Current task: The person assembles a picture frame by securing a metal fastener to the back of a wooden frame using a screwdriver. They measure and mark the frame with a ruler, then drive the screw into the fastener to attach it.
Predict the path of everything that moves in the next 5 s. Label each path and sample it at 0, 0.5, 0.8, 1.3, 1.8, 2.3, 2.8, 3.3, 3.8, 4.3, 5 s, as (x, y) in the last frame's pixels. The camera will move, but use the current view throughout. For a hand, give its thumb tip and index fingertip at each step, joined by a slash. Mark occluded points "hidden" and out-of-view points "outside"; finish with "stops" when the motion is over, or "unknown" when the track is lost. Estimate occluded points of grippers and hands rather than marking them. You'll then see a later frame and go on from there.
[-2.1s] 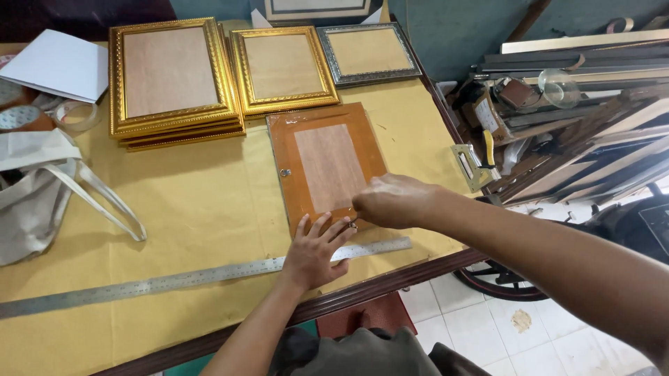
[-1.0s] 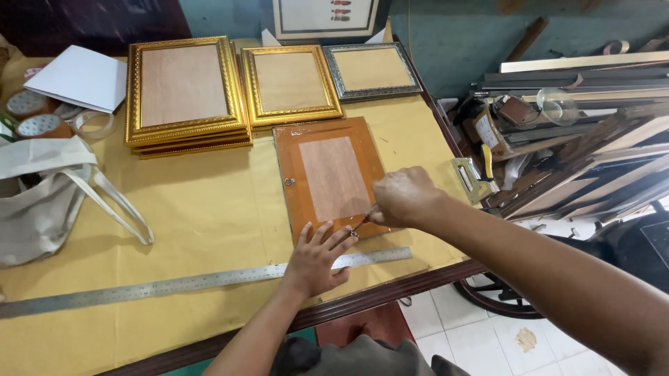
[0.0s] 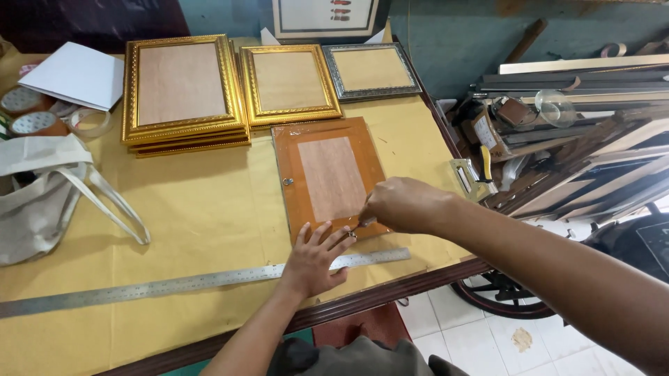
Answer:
right hand: (383, 220)/(375, 222) (360, 212)/(385, 212) (380, 214)/(369, 221) (363, 221)/(385, 215) (372, 222)/(369, 227) (395, 223)/(367, 213) (361, 211)/(377, 225) (365, 221)/(366, 227) (362, 218)/(395, 209) (370, 215)/(374, 227) (376, 220)/(361, 225)

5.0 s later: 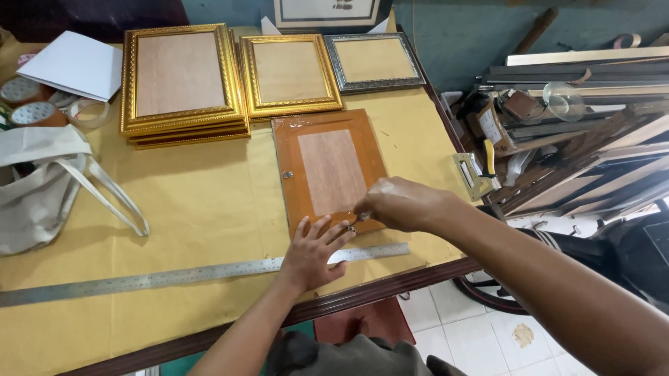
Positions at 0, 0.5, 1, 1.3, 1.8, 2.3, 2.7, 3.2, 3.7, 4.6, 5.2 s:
right hand: (374, 216)/(360, 221) (365, 216)/(363, 200) (361, 204)/(382, 222) (374, 215)/(385, 201) (356, 210)/(373, 223) (382, 217)/(364, 218) (365, 214)/(377, 220) (374, 215)/(368, 217) (367, 213)/(384, 208) (375, 214)/(367, 218) (351, 204)/(380, 205)

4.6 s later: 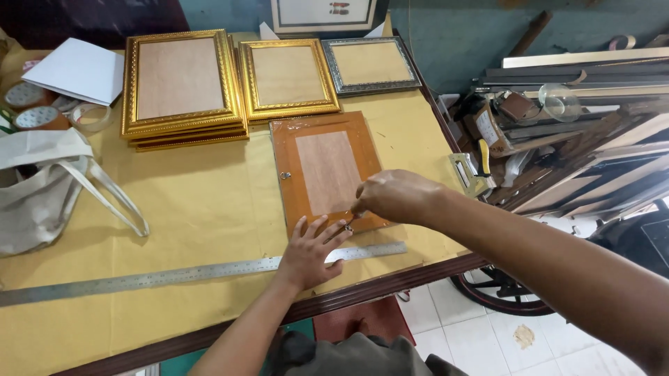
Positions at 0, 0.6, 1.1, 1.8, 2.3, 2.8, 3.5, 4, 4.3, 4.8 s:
right hand: (371, 212)/(363, 216) (347, 203)/(376, 204) (358, 204)/(371, 217) (351, 219)/(363, 216) (375, 210)/(361, 209) (377, 200)/(382, 206) (348, 208)/(366, 218) (368, 214)/(356, 221) (352, 211)/(362, 217) (362, 206)/(356, 222)

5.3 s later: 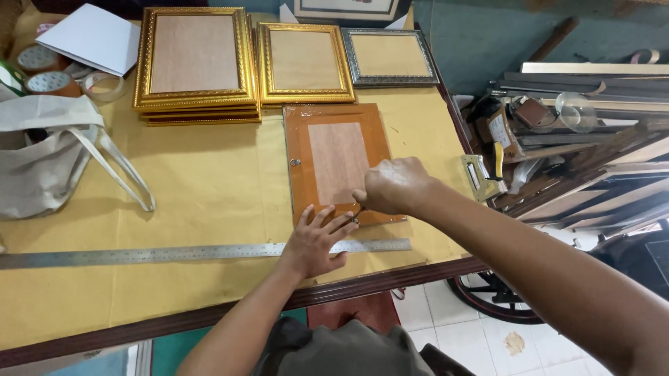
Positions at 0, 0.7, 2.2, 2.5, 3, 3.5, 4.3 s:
screwdriver with red and black handle: (365, 207) (369, 205) (364, 208) (377, 204) (439, 183) (429, 195) (431, 197)
left hand: (343, 254)/(357, 223) (343, 255)/(356, 224) (343, 254)/(358, 223) (343, 256)/(359, 226) (261, 227)/(241, 199) (253, 233)/(233, 208) (248, 234)/(231, 208)
right hand: (359, 197)/(380, 195) (362, 200)/(386, 209) (353, 204)/(372, 216) (377, 188)/(390, 208) (439, 207)/(441, 205) (428, 208)/(430, 219) (425, 201)/(426, 220)

